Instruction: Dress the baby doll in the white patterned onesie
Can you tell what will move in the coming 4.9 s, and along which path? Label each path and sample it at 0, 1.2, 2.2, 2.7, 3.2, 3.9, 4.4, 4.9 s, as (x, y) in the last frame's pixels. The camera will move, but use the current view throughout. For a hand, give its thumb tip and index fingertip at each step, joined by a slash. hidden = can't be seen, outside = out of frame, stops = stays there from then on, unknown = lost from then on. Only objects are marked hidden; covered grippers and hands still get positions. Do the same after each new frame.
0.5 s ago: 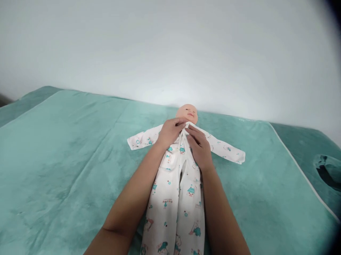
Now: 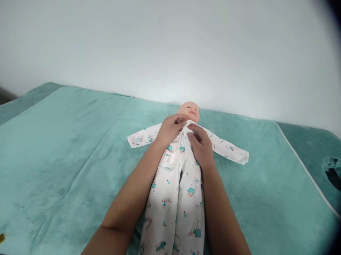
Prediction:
left hand: (188, 123)/(190, 121) (186, 119)/(185, 120) (186, 137)/(185, 138) (189, 136)/(186, 136) (189, 134)/(188, 135) (183, 142)/(186, 139) (184, 141)/(184, 144) (185, 139)/(186, 135)
right hand: (190, 135)/(189, 127) (193, 133)/(192, 132) (189, 138)/(189, 137) stops

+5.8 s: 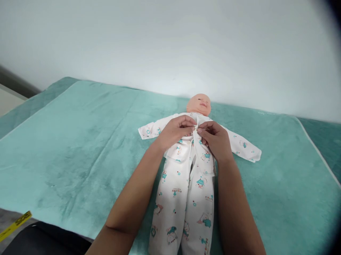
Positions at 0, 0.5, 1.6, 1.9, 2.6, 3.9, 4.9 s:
white patterned onesie: (191, 156) (190, 163) (189, 164) (188, 165) stops
left hand: (197, 130)/(197, 127) (191, 137)/(190, 137) (189, 151)/(189, 150) (189, 152)/(189, 151) (188, 150)/(188, 149) (189, 151)/(190, 151) (186, 151)/(188, 153)
right hand: (198, 130)/(200, 129) (190, 140)/(200, 144) (192, 152)/(195, 153) (194, 151)/(197, 153) (191, 152)/(194, 152) (189, 154)/(194, 149) (188, 154)/(194, 150)

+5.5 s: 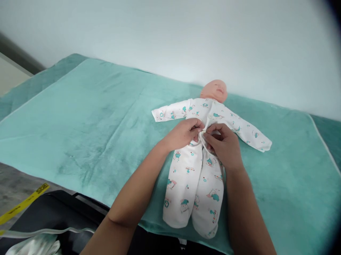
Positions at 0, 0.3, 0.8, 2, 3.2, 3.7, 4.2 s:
white patterned onesie: (202, 147) (202, 146) (204, 143) (201, 141) (204, 143) (204, 144) (207, 152)
left hand: (200, 131)/(203, 133) (199, 126)/(202, 122) (180, 143)/(182, 138) (155, 113)/(152, 112) (154, 124)/(156, 114) (178, 149)/(179, 144) (173, 176)/(174, 177)
right hand: (204, 133)/(210, 132) (211, 130)/(215, 129) (228, 146)/(228, 142) (262, 141)/(262, 144) (270, 148)/(271, 141) (226, 160)/(223, 160) (223, 191)/(222, 186)

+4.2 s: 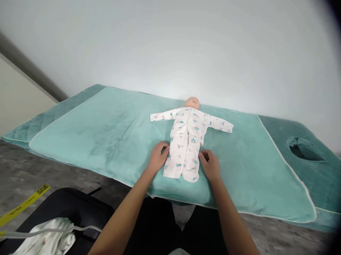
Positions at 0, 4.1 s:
left hand: (168, 149)/(169, 151) (180, 127)/(182, 124)
right hand: (199, 156)/(201, 157) (207, 138)/(206, 133)

